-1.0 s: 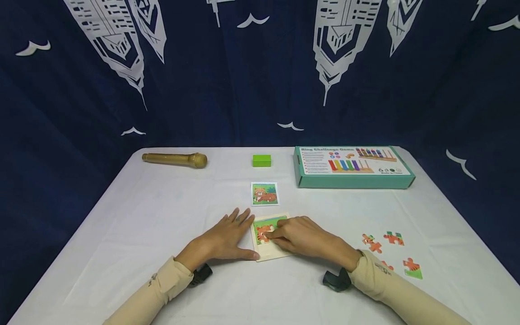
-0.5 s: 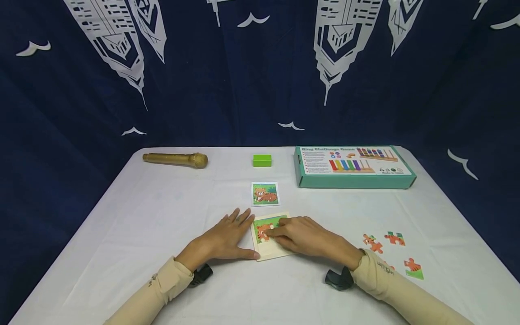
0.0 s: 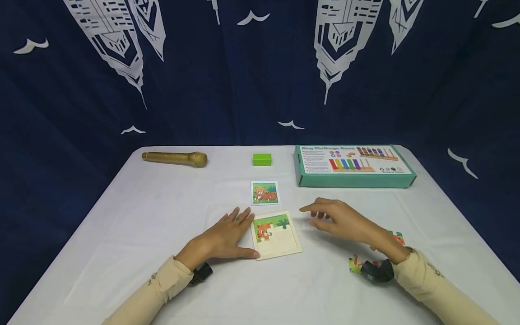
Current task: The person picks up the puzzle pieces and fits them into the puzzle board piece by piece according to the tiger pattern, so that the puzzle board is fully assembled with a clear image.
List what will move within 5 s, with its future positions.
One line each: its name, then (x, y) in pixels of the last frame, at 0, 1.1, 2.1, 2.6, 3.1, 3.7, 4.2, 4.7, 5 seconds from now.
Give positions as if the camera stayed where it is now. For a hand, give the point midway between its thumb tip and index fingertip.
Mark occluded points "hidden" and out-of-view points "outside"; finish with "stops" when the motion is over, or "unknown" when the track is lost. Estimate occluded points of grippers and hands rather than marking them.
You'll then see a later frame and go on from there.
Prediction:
orange tiger face puzzle piece: (373, 242) (373, 242) (373, 241) (372, 241) (372, 240) (370, 234) (361, 215) (335, 218) (321, 219)
right hand: (311, 218) (372, 233) (374, 237) (372, 236) (373, 234) (371, 228) (360, 209) (337, 215) (326, 216)

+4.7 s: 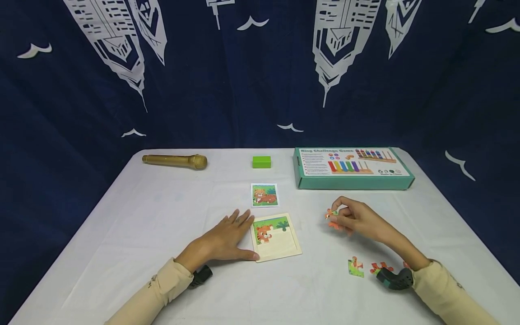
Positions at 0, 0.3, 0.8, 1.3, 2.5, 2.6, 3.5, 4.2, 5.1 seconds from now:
orange tiger face puzzle piece: (334, 219) (320, 221) (304, 223) (289, 227) (275, 236) stops
right hand: (336, 217) (325, 217) (311, 221) (297, 225) (281, 234) (281, 234) (279, 237) (281, 239) (323, 221)

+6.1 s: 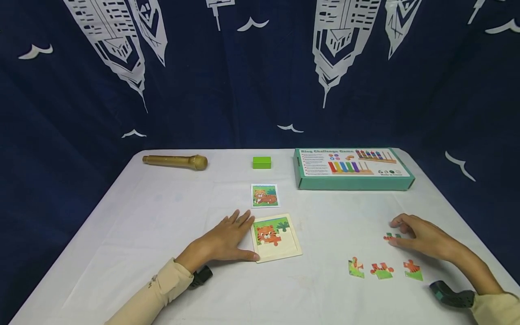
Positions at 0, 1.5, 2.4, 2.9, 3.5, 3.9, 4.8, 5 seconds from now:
orange and teal puzzle piece: (393, 238) (390, 234) (351, 213) (321, 213) (294, 225) (286, 232) stops
right hand: (394, 236) (396, 233) (357, 211) (331, 211) (302, 221) (296, 228) stops

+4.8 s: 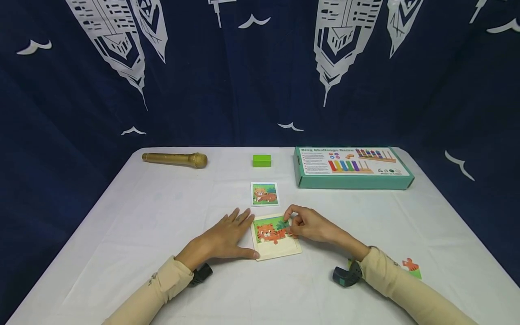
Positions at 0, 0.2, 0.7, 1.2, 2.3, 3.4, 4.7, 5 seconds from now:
light green corner puzzle piece: (355, 265) (355, 265) (355, 265) (355, 265) (355, 265) (355, 265) (348, 256) (347, 256)
right hand: (292, 228) (292, 228) (292, 228) (292, 226) (299, 222) (356, 255) (354, 257) (350, 256)

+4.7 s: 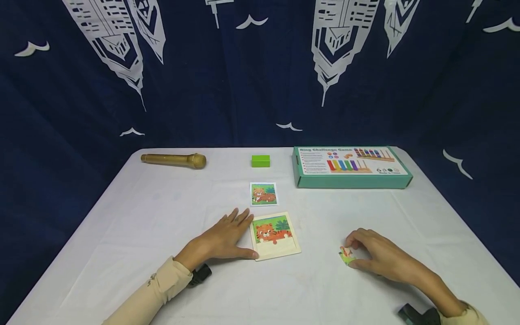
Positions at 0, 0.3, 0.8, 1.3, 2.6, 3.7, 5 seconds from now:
light green corner puzzle piece: (347, 255) (346, 255) (342, 254) (331, 246) (273, 241) (264, 246) (262, 246)
right hand: (353, 257) (349, 255) (346, 254) (332, 241) (276, 237) (266, 241) (267, 248)

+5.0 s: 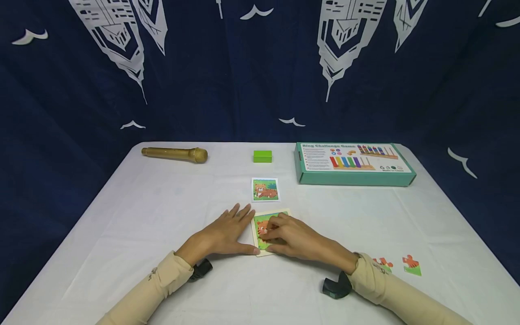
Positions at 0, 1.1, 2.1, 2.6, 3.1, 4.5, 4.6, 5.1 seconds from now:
right hand: (269, 244) (270, 249) (271, 249) (272, 236) (275, 234) (272, 246) stops

